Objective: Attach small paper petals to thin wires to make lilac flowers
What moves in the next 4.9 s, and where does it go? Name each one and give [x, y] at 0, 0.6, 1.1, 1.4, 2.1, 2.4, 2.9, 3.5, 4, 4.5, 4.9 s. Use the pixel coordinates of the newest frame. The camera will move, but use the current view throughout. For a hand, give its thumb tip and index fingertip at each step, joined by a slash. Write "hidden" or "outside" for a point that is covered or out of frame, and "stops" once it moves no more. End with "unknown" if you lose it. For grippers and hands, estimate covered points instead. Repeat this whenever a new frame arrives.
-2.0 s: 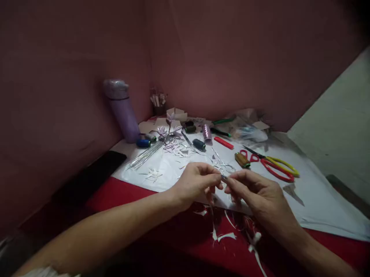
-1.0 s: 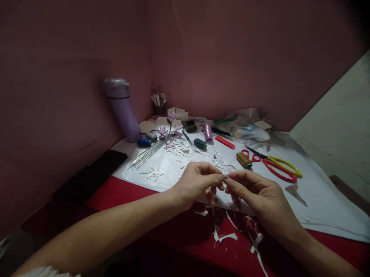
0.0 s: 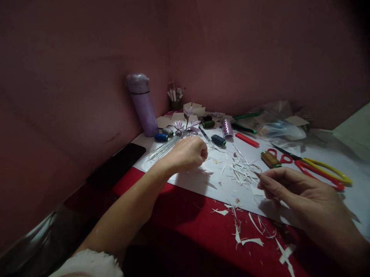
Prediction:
small paper petal with lilac thread: [258, 175] [260, 170] [273, 164] [286, 160] [295, 153] [295, 157] [289, 158] [278, 162] stops
left hand: [199, 161]/[203, 163] [201, 163]/[207, 164] [198, 167]/[194, 167] [205, 169]/[202, 169] [203, 140]/[208, 140] [243, 161]/[238, 166] [247, 136]/[235, 141] [196, 136]/[203, 144] [183, 113]/[190, 110] [189, 117]/[194, 115] [203, 142]/[205, 146]
right hand: [258, 178]/[261, 180] [263, 173]/[264, 174] [276, 166]/[278, 168] [288, 158]/[291, 161] [298, 156]/[300, 151] [295, 159]/[298, 158] [288, 162]/[288, 161] [280, 168]/[280, 164] stops

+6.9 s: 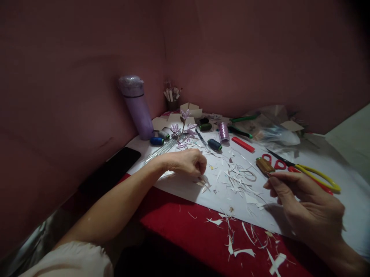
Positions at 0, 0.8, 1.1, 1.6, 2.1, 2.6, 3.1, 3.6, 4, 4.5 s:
small paper petal with lilac thread: [268, 174] [268, 175] [267, 175] [267, 176] [266, 175] [266, 175] [265, 176] [266, 175] [265, 176] [246, 185]
left hand: [198, 176]/[202, 178] [202, 178]/[203, 174] [204, 183]/[205, 173] [202, 178]/[203, 179] [198, 177]/[201, 179] [198, 178]/[200, 178] [197, 172]/[202, 174] [197, 173]/[206, 175] [200, 172]/[207, 174] [218, 170]/[220, 170]
right hand: [271, 181]/[271, 177] [269, 182]/[269, 177] [269, 182]/[269, 178] [268, 183]/[267, 178] [267, 183]/[266, 178] [267, 182]/[266, 179] [268, 182]/[267, 179] [268, 182]/[266, 179] [267, 182]/[266, 178] [256, 193]/[250, 186]

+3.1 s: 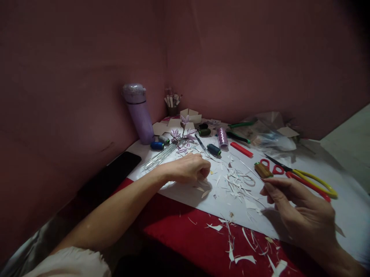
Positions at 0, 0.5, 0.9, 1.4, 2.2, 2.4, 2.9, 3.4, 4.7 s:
small paper petal with lilac thread: [263, 180] [264, 179] [263, 181] [245, 189] [294, 172] [300, 167] [293, 169] [289, 169] [274, 174]
left hand: [197, 176]/[202, 178] [197, 177]/[206, 179] [200, 176]/[207, 178] [218, 174]/[220, 174] [201, 186]/[202, 190] [196, 187]/[197, 191] [194, 194]/[193, 186] [192, 192]/[189, 183] [172, 141]/[171, 142]
right hand: [267, 186]/[265, 184] [266, 186]/[264, 183] [265, 186]/[264, 183] [254, 197]/[249, 190] [297, 173]/[295, 171] [301, 168]/[301, 168] [294, 169]/[293, 170] [290, 171]/[289, 171] [278, 178]/[275, 174]

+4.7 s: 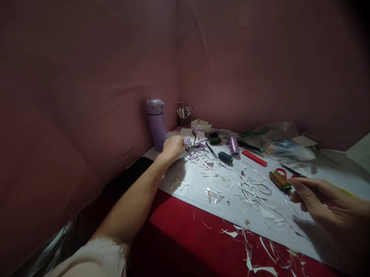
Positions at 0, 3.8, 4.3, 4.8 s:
small paper petal with lilac thread: [290, 180] hidden [275, 192] [271, 195]
left hand: [185, 147]/[184, 148] [192, 144]/[195, 144] [203, 160]/[205, 162] [203, 162]/[202, 163]

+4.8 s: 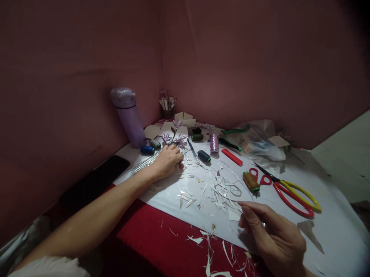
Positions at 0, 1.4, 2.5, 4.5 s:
small paper petal with lilac thread: [238, 203] [215, 173] [229, 188] [231, 188]
left hand: [180, 163]/[179, 164] [162, 133]/[164, 131] [150, 163]/[153, 164] unknown
right hand: [244, 210]/[239, 206] [219, 171]/[220, 175] [232, 193]/[232, 195] [235, 195]/[232, 193]

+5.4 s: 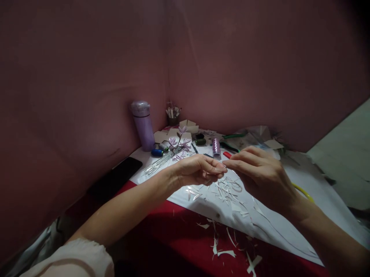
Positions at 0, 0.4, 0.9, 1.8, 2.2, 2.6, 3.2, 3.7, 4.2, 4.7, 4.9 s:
small paper petal with lilac thread: [224, 163] [212, 154] [213, 149] [212, 157] [214, 167] [211, 171] [212, 171] [209, 174] [212, 173] stops
thin silver wire: hidden hidden hidden [211, 155] [216, 164] [216, 168] stops
left hand: [224, 174]/[223, 172] [211, 162]/[209, 159] [208, 160]/[208, 156] [212, 156]/[210, 155] [213, 163]/[212, 163] [210, 165]/[208, 165] [214, 164]/[213, 166] [213, 163]/[210, 163] [215, 164]/[214, 166] [215, 165]/[212, 168] [214, 165]/[212, 169]
right hand: [232, 165]/[223, 167] [220, 158]/[215, 158] [218, 156]/[216, 156] [215, 156]/[215, 162] [214, 167]/[212, 173] [211, 173]/[209, 177] [211, 172]/[210, 177] [208, 176]/[207, 181] stops

